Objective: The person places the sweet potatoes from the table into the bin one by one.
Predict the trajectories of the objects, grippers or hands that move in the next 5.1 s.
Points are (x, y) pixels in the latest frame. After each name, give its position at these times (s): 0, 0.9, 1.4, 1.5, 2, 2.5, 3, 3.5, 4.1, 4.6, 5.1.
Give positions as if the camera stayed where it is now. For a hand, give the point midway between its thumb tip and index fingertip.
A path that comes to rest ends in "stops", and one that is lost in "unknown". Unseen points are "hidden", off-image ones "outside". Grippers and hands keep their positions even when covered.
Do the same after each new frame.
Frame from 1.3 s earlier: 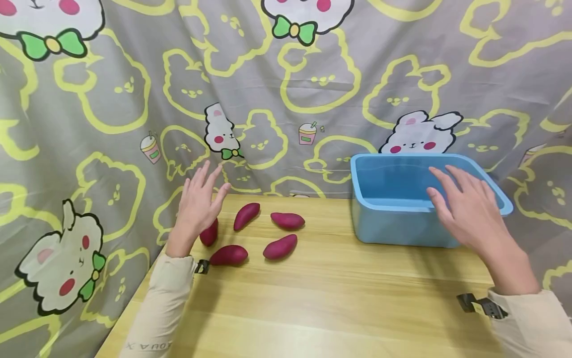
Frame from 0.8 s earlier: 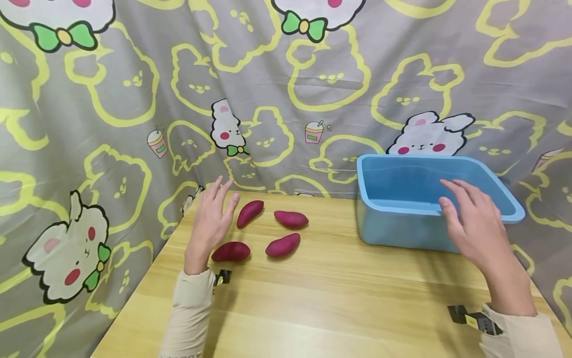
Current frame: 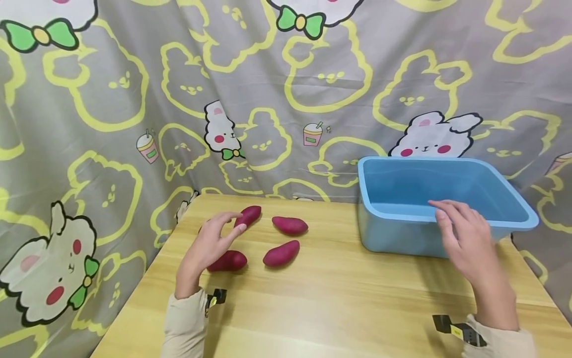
purple sweet potato: (228, 262) (228, 262) (228, 262) (231, 261) (231, 262) (232, 259) (235, 253) (236, 242) (238, 235) (244, 226) (249, 215)
left hand: (243, 223) (241, 245) (242, 259) (241, 261) (239, 267) (241, 264) (246, 253) (246, 242) (243, 235) (249, 225) (254, 213)
right hand: (437, 209) (425, 221) stops

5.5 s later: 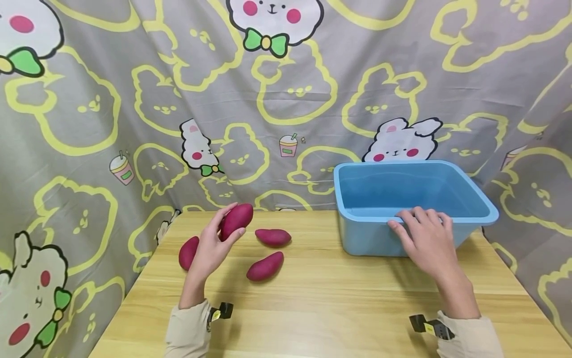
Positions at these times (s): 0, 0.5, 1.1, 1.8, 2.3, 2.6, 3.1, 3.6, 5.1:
purple sweet potato: (235, 221) (244, 214) (255, 209) (272, 208) (285, 203) (293, 202) (307, 196) (325, 194) (358, 195)
left hand: (240, 218) (248, 212) (259, 207) (276, 206) (289, 201) (298, 200) (309, 196) (325, 194) (358, 195)

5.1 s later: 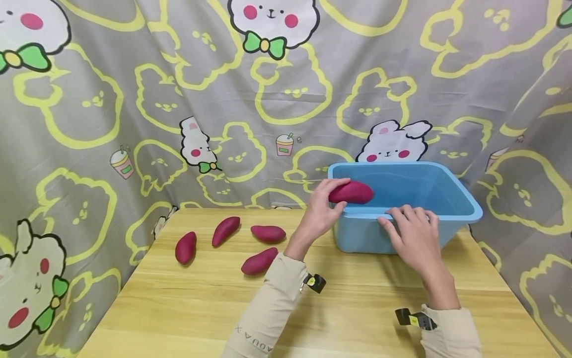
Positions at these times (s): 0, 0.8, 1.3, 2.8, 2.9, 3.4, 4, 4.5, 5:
purple sweet potato: (350, 193) (360, 203) hidden (384, 213) stops
left hand: (350, 192) (360, 196) (355, 198) (292, 206) (288, 210) (272, 216) (269, 247) (268, 257) (271, 258)

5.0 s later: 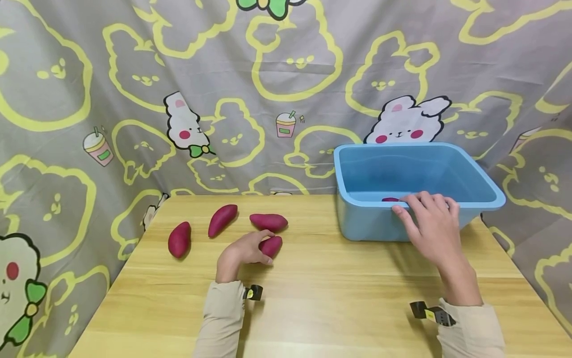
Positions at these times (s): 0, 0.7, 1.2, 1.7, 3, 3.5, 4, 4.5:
purple sweet potato: (267, 249) (269, 246) (276, 234) (275, 218) (279, 199) (282, 197) (291, 191) (297, 187)
left hand: (273, 252) (275, 249) (283, 235) (281, 217) (285, 198) (288, 195) (298, 189) (303, 184)

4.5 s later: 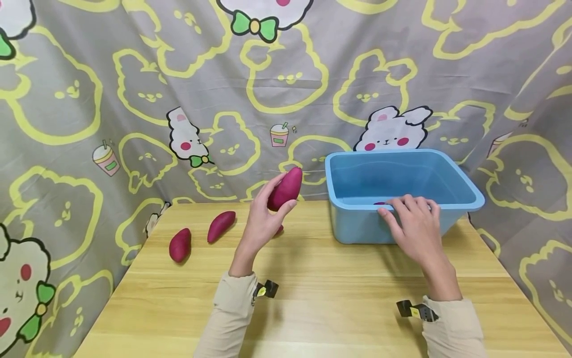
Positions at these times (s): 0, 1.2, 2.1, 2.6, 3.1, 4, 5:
purple sweet potato: (285, 190) (296, 186) (312, 187) (319, 186) (328, 186) (341, 184) (348, 191)
left hand: (292, 188) (304, 185) (316, 187) (320, 186) (330, 187) (339, 186) (346, 190)

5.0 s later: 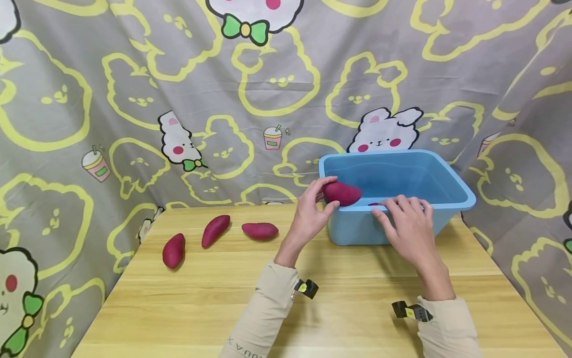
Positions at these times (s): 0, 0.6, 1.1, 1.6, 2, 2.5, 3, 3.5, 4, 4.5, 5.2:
purple sweet potato: (260, 231) (260, 231) (260, 231) (260, 231) (260, 231) (260, 231) (260, 231) (263, 230) (262, 229) (262, 223) (259, 217)
left hand: (340, 191) (338, 196) (319, 199) (303, 202) (288, 212) (277, 218) (273, 228) (271, 231) (269, 229) (269, 221) (266, 215)

